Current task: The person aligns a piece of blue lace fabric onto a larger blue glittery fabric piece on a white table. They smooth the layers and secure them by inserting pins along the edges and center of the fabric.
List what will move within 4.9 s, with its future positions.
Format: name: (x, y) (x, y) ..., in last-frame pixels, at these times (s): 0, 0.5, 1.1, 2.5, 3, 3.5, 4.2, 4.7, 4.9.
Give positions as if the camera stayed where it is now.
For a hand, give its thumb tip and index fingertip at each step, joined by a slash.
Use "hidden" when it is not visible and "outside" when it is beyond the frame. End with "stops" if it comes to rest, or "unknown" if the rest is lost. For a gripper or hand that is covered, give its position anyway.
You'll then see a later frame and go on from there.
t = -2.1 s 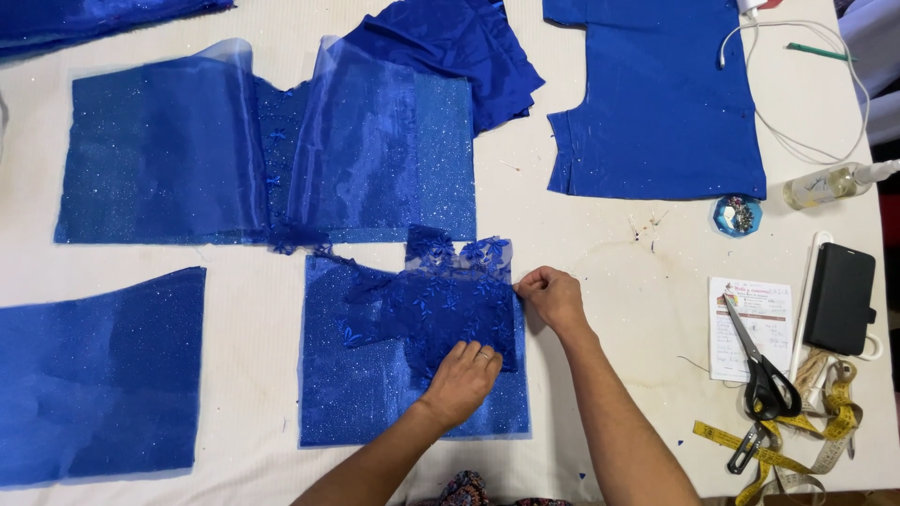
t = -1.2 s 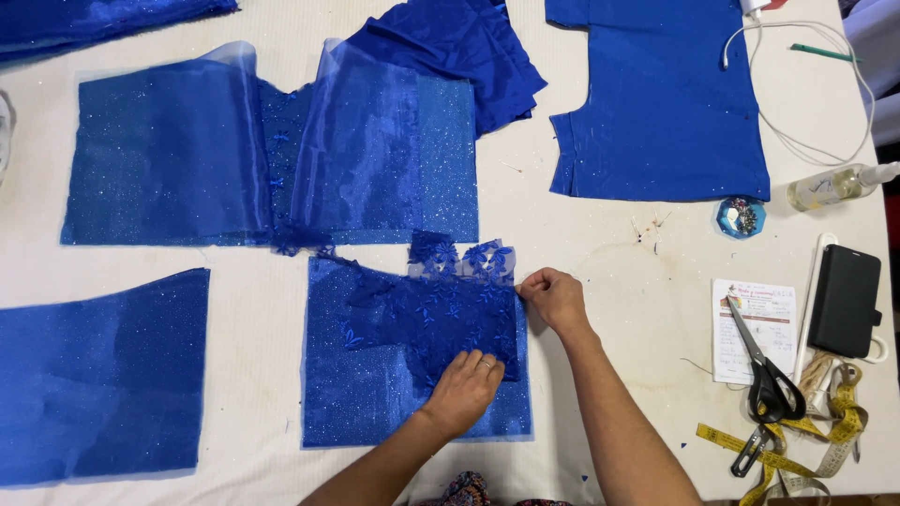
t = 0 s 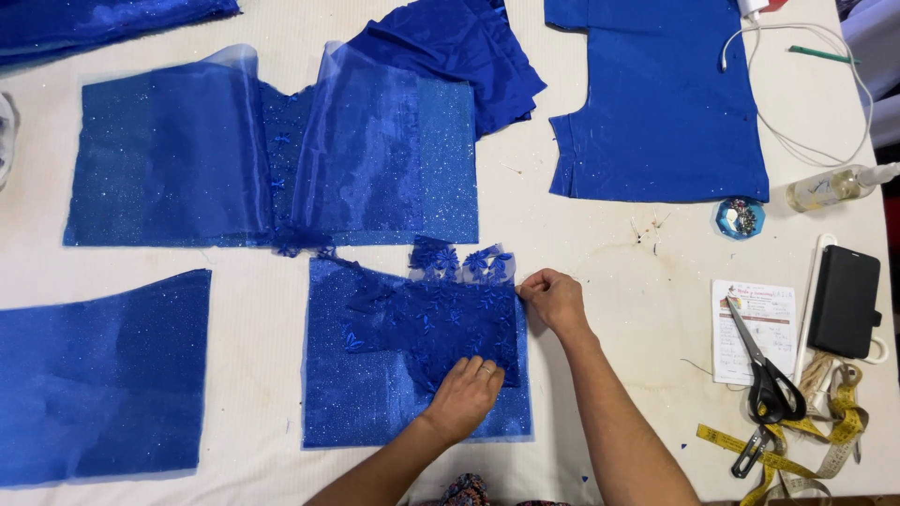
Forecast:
left hand: (482, 379)/(498, 372) (487, 412)/(492, 378) (415, 269)/(406, 248) (437, 334)/(439, 328) (422, 265)/(426, 256) (432, 285)/(429, 282) (432, 276)/(423, 271) (438, 283)/(428, 276) (440, 279)/(428, 271)
right hand: (518, 289)/(523, 291) (457, 320)/(460, 315) (453, 318)/(457, 316) (465, 321)/(463, 312) (455, 318)/(461, 310) (487, 262)/(491, 249) (498, 257)/(503, 254) (498, 255)/(506, 242) (490, 289)/(489, 287)

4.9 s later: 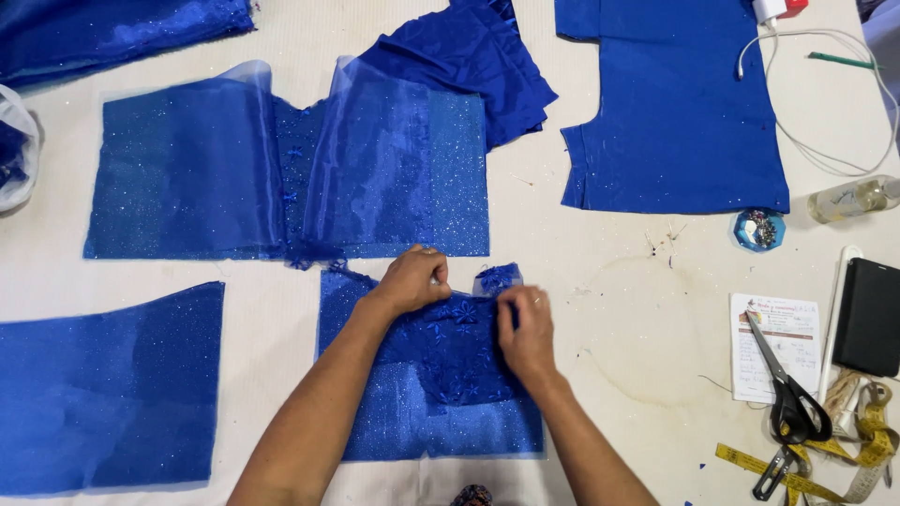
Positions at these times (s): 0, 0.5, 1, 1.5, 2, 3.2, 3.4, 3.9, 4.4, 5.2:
left hand: (451, 291)/(439, 284) (455, 281)/(442, 278) (442, 272)/(444, 260) (464, 347)/(449, 322) (472, 365)/(452, 318) (473, 365)/(467, 315) (470, 367)/(466, 316) (468, 367)/(471, 308) unknown
right hand: (503, 303)/(501, 301) (477, 323)/(472, 311) (471, 326)/(470, 303) (475, 296)/(475, 285) (458, 265)/(460, 261) (478, 275)/(482, 273) (497, 258)/(496, 246) (474, 274)/(476, 270) (509, 267)/(508, 264) (519, 345)/(529, 331)

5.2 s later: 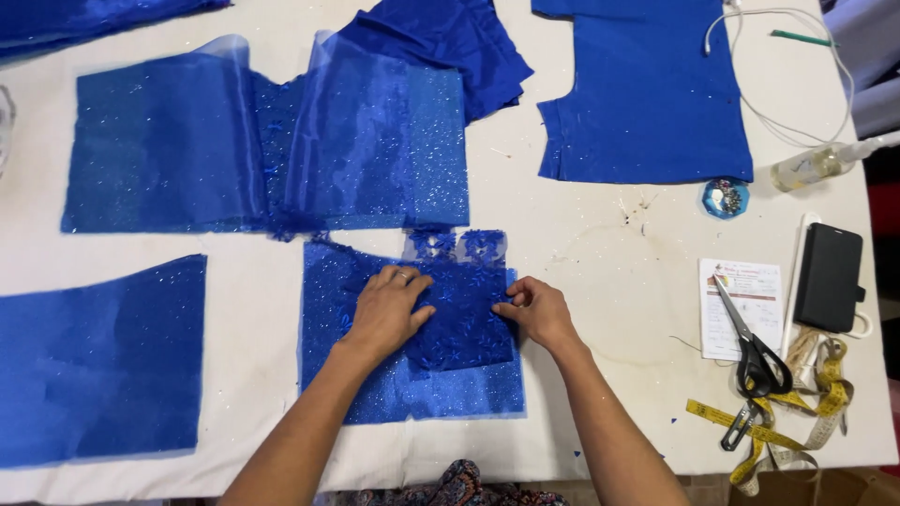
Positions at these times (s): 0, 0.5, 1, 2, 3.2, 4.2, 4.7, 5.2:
left hand: (429, 310)/(430, 280) (441, 366)/(441, 311) (430, 392)/(440, 375) (432, 395)/(439, 389) (439, 356)/(438, 333) (431, 427)/(432, 423) (415, 384)/(414, 377) (420, 393)/(403, 386)
right hand: (499, 313)/(509, 300) (502, 353)/(506, 344) (508, 433)/(496, 417) (502, 439)/(508, 446) (481, 451)/(481, 452) (449, 438)/(451, 426) (458, 416)/(453, 393) (454, 421)/(455, 391)

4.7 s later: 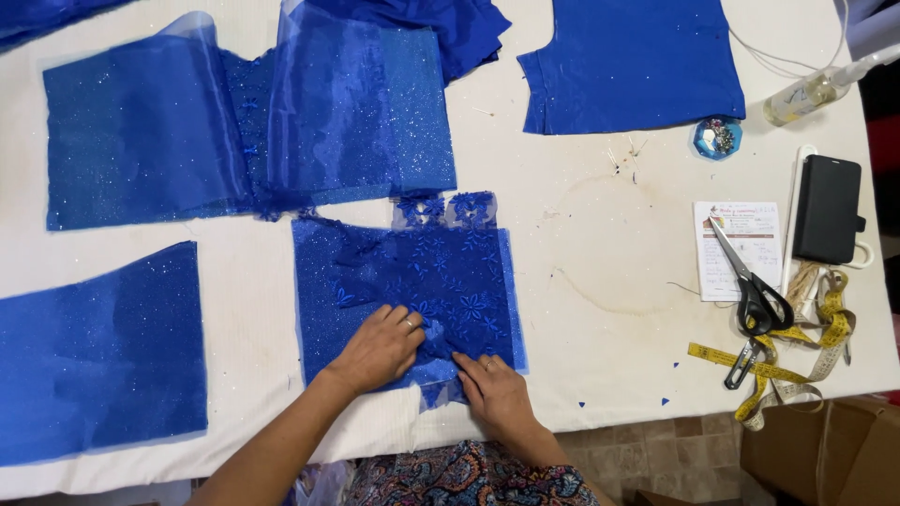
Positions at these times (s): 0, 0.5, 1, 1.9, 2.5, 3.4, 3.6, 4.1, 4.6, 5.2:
left hand: (416, 348)/(415, 342) (423, 357)/(405, 351) (400, 377)/(380, 386) (446, 417)/(444, 373) (460, 414)/(462, 387) (460, 335)/(474, 312) (461, 338)/(475, 312) (441, 364)/(448, 359) (407, 375)/(429, 363) (409, 396)/(441, 390)
right hand: (461, 375)/(454, 354) (458, 380)/(457, 352) (459, 380)/(458, 352) (519, 393)/(525, 389) (508, 382)/(514, 400) (504, 351)/(494, 344) stops

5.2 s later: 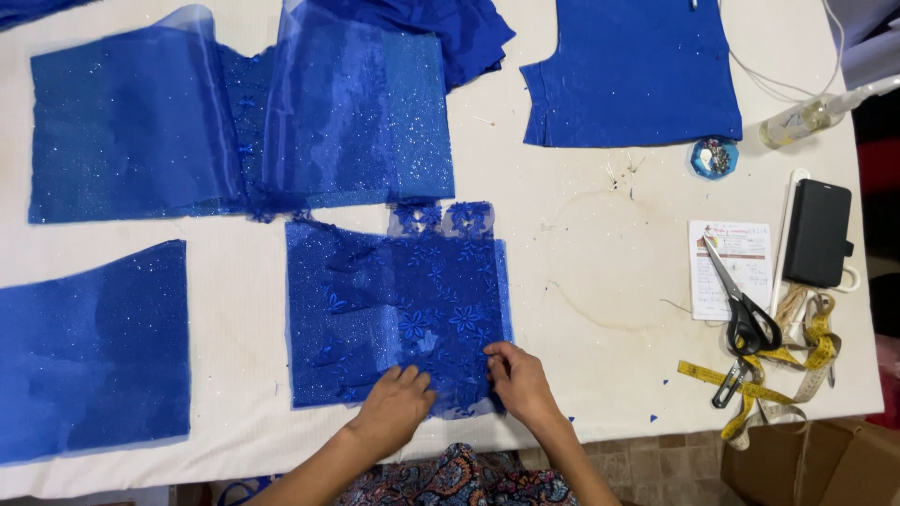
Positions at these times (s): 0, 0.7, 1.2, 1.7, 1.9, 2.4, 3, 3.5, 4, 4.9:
left hand: (397, 404)/(430, 399) (444, 357)/(438, 333) (443, 298)/(430, 259) (444, 299)/(427, 256) (443, 300)/(426, 256) (444, 298)/(429, 253) (448, 304)/(435, 257) (449, 306)/(434, 256) (505, 336)/(501, 271) (511, 362)/(506, 285)
right hand: (493, 360)/(483, 352) (486, 310)/(483, 300) (440, 283)/(436, 258) (440, 284)/(436, 258) (441, 283)/(437, 258) (442, 280)/(437, 254) (444, 280)/(439, 255) (485, 264)/(479, 241) (532, 328)/(534, 321) (505, 402)/(513, 414)

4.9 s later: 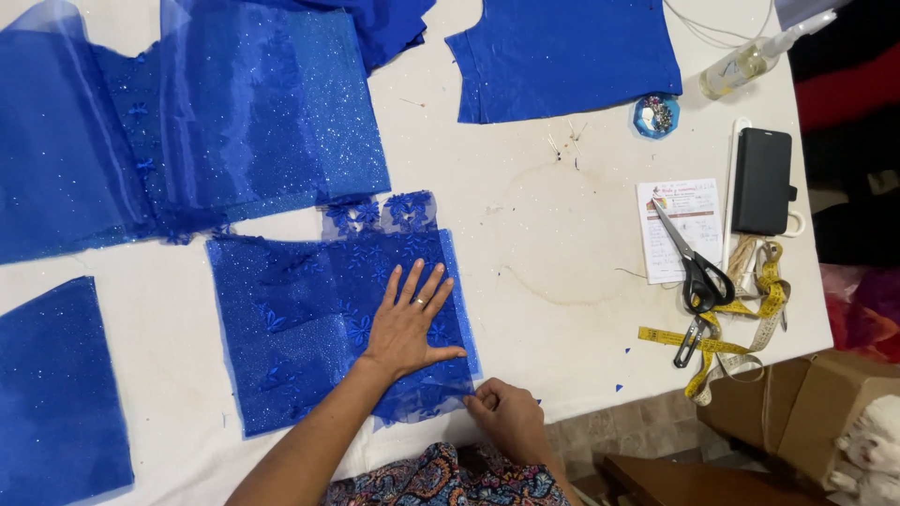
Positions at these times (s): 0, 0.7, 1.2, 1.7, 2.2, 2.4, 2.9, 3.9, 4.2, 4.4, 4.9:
left hand: (467, 356)/(452, 278) (464, 358)/(451, 280) (464, 359)/(450, 281) (464, 357)/(451, 281) (465, 351)/(447, 274) (460, 329)/(441, 261) (459, 322)/(446, 257) (455, 289)/(447, 247) (436, 226)/(441, 229) stops
right hand: (466, 398)/(475, 408) (449, 409)/(454, 405) (440, 422)/(442, 419) (464, 469)/(433, 465) (464, 394)/(468, 397) (464, 393)/(469, 397) (464, 391)/(471, 395) (469, 394)/(473, 394) (465, 383)/(469, 390) stops

